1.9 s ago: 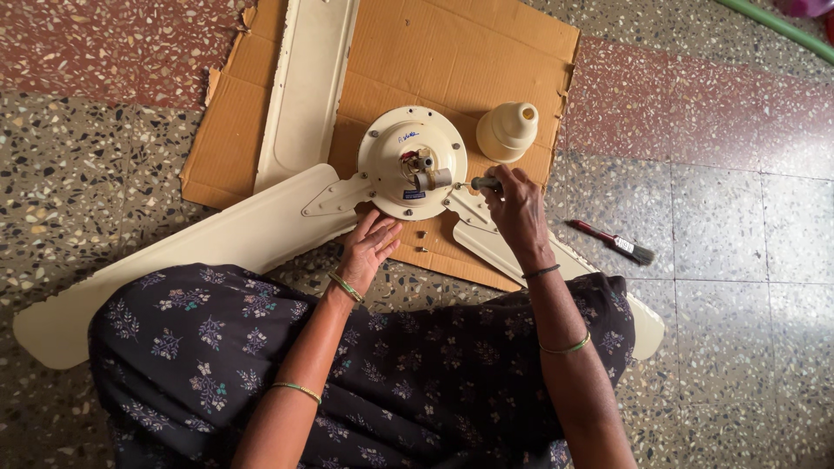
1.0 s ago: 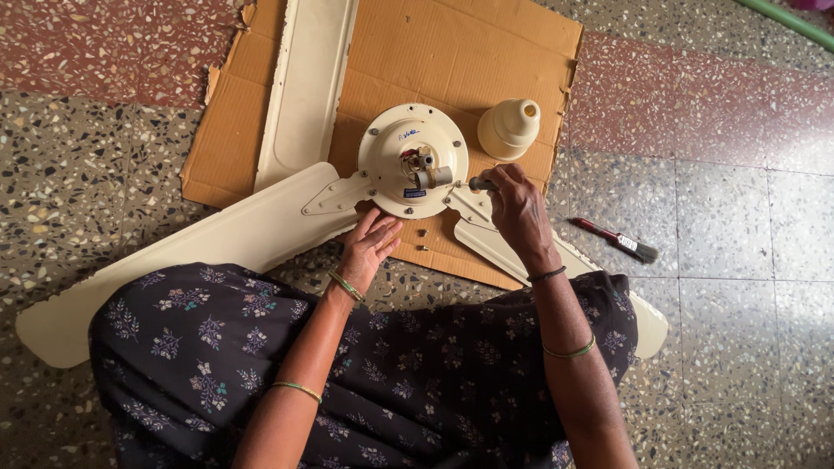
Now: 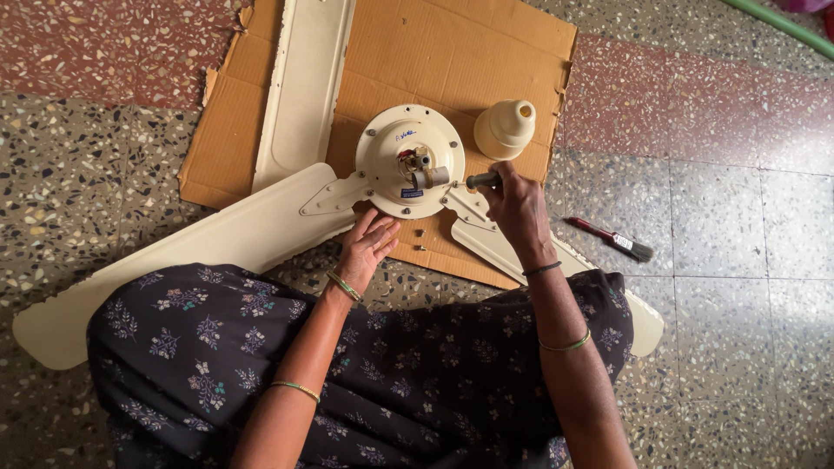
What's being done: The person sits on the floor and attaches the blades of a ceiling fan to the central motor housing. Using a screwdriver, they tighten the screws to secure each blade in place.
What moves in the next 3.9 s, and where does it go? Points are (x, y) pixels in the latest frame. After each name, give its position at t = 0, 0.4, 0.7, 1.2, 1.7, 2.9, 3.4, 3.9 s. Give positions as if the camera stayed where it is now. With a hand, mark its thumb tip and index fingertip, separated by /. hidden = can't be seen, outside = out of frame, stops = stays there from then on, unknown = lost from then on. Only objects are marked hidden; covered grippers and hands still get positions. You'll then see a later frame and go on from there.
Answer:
dark-handled screwdriver: (481, 180) (477, 183) (483, 183) (476, 182) (469, 195) (464, 194) (471, 198) (471, 193)
right hand: (481, 189)/(492, 176) (482, 186)/(485, 181) (481, 182)/(484, 165) (478, 188)/(482, 175) (478, 199)/(479, 186) (467, 200)/(476, 184) stops

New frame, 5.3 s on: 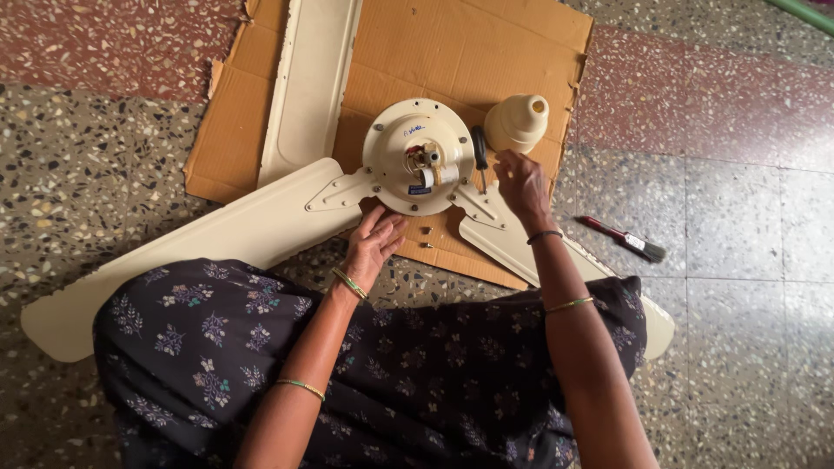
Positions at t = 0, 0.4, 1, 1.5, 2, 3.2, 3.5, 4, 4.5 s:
dark-handled screwdriver: (480, 154) (472, 142) (467, 144) (486, 159) (476, 183) (470, 198) (469, 201) (474, 209) (473, 195)
right hand: (495, 165)/(499, 160) (482, 161)/(482, 143) (467, 156)/(480, 137) (485, 172)/(496, 128) (471, 189)/(486, 159) (465, 197)/(486, 196) (468, 199)/(482, 192) (475, 195)/(486, 198) (471, 187)/(487, 188)

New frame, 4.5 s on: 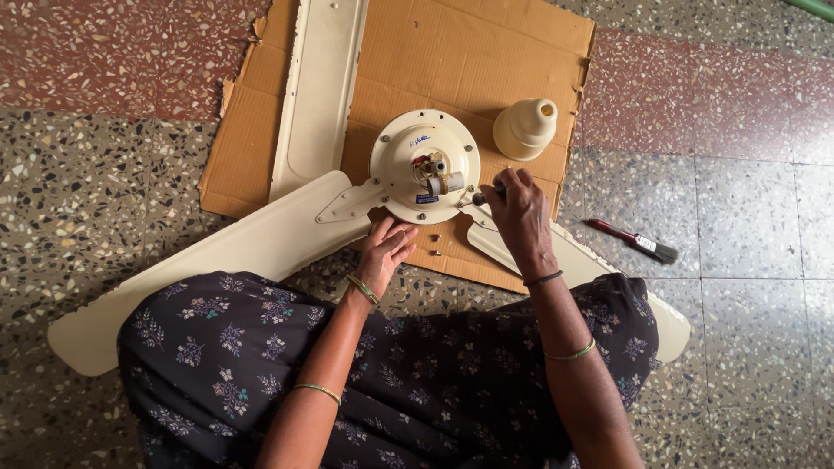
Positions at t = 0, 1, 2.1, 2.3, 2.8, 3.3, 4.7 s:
dark-handled screwdriver: (485, 197) (482, 203) (409, 202) (388, 195) (385, 191) (389, 193) (395, 198)
left hand: (399, 232)/(405, 212) (401, 233)/(405, 213) (354, 224)/(317, 172) (355, 222)/(311, 166) stops
right hand: (484, 189)/(499, 190) (477, 204)/(489, 200) (414, 210)/(414, 196) (393, 201)/(392, 187) (383, 194)/(393, 178) (390, 203)/(398, 183) (396, 198)/(400, 175)

